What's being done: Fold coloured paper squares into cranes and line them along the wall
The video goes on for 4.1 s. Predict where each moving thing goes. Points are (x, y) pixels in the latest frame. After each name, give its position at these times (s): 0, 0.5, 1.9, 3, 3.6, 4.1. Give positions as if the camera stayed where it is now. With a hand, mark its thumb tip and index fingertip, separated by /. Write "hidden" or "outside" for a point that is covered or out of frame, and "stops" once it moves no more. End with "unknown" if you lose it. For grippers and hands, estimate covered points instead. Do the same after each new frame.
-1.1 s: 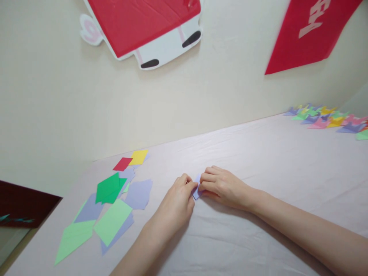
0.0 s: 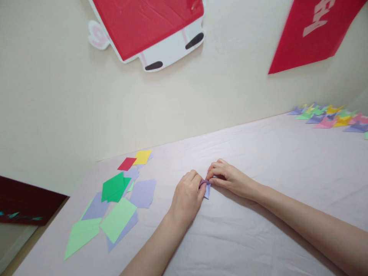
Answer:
lavender folded paper crane: (207, 189) (207, 189) (205, 190) (205, 192) (206, 191) (203, 171)
left hand: (204, 184)/(205, 189) (203, 182)/(204, 188) (203, 180)/(205, 183) (203, 179)/(203, 184) (206, 180)/(205, 183) (208, 173)/(204, 169)
right hand: (208, 181)/(208, 185) (207, 182)/(209, 185) (204, 183)/(206, 183) (203, 183)/(206, 186) (204, 184)/(207, 185) (207, 170)/(210, 174)

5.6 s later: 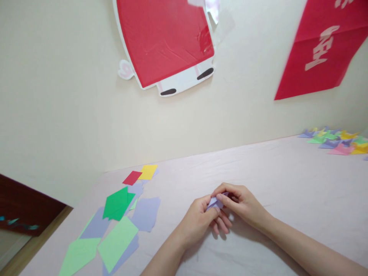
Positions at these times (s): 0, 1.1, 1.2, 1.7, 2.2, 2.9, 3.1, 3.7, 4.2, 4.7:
lavender folded paper crane: (215, 202) (212, 197) (212, 198) (210, 198) (215, 200) (209, 202) (213, 201) (212, 200) (214, 198) (215, 192)
left hand: (229, 204)/(229, 212) (209, 192)/(210, 207) (211, 193)/(212, 208) (214, 195)/(213, 208) (213, 194)/(215, 207) (223, 200)/(219, 209) (221, 202)/(223, 208) (221, 200)/(217, 208) (219, 199)/(217, 205) (210, 211)/(206, 186)
right hand: (217, 194)/(214, 200) (221, 184)/(224, 192) (216, 191)/(219, 194) (216, 190)/(222, 199) (223, 182)/(227, 194) (215, 194)/(223, 206) (216, 193)/(226, 204) (216, 194)/(224, 204) (218, 190)/(225, 201) (222, 183)/(229, 194)

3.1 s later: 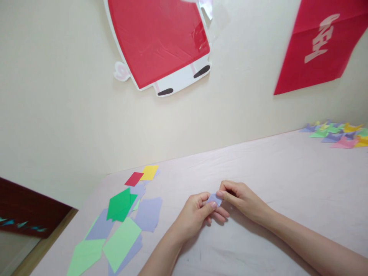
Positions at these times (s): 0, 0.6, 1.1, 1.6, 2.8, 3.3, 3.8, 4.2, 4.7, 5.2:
lavender folded paper crane: (214, 200) (213, 199) (214, 197) (215, 191) (207, 196) (209, 198) (210, 199) (210, 199) (215, 203) (214, 194)
left hand: (222, 201)/(224, 207) (221, 199)/(218, 207) (220, 198)/(219, 204) (211, 210)/(207, 185) (218, 203)/(213, 191) (219, 206)/(216, 192) (215, 199)/(212, 197) (213, 198)/(213, 198) (216, 199)/(215, 205) (207, 192)/(208, 197)
right hand: (217, 192)/(227, 202) (216, 193)/(225, 202) (218, 189)/(226, 199) (222, 181)/(230, 192) (216, 196)/(217, 200) (217, 195)/(219, 199) (217, 194)/(217, 198) (215, 194)/(218, 199) (216, 196)/(221, 202) (212, 198)/(214, 198)

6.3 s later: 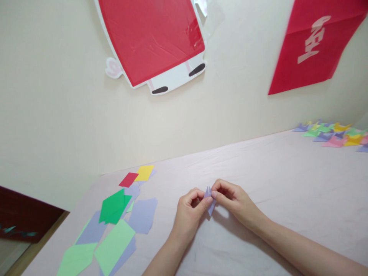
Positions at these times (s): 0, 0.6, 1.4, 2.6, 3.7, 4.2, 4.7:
lavender folded paper crane: (210, 201) (207, 198) (207, 197) (209, 190) (210, 196) (212, 197) (215, 194)
left hand: (213, 197)/(210, 205) (211, 196)/(209, 201) (209, 195)/(207, 201) (210, 188)/(210, 190) (208, 190)/(208, 195) stops

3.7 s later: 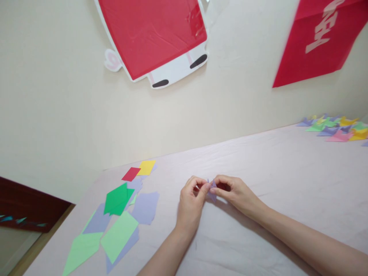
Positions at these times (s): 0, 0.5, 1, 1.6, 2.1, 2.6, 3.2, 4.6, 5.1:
lavender folded paper crane: (211, 189) (213, 190) (215, 187) (212, 187) (215, 189) (220, 189) (216, 191) (210, 182) (209, 182)
left hand: (209, 184)/(209, 189) (209, 185)/(209, 188) (209, 184)/(211, 188) (210, 186)/(211, 191) (214, 187)/(215, 191) (217, 187)/(218, 195) (220, 191)/(218, 197) (210, 183)/(212, 186) (208, 181)/(209, 188)
right hand: (210, 189)/(213, 193) (211, 188)/(214, 193) (211, 185)/(216, 193) (211, 183)/(218, 188) (213, 180)/(214, 184) (215, 182)/(221, 187) (215, 180)/(220, 184) (212, 182)/(216, 186) (211, 184)/(217, 188)

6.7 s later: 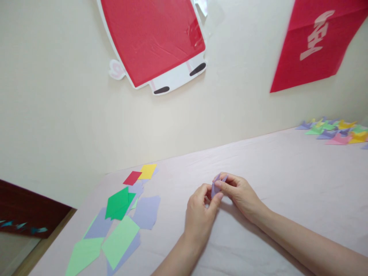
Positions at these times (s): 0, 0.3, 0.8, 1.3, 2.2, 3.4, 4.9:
left hand: (219, 191)/(219, 196) (216, 190)/(217, 204) (213, 186)/(215, 195) (213, 187)/(215, 195) (213, 186)/(212, 188) (208, 185)/(210, 192) (208, 184)/(211, 193)
right hand: (215, 181)/(219, 187) (216, 181)/(218, 187) (216, 181)/(213, 179) (215, 183)/(216, 186) (212, 185)/(212, 184) (212, 187)/(212, 191) (213, 185)/(210, 189)

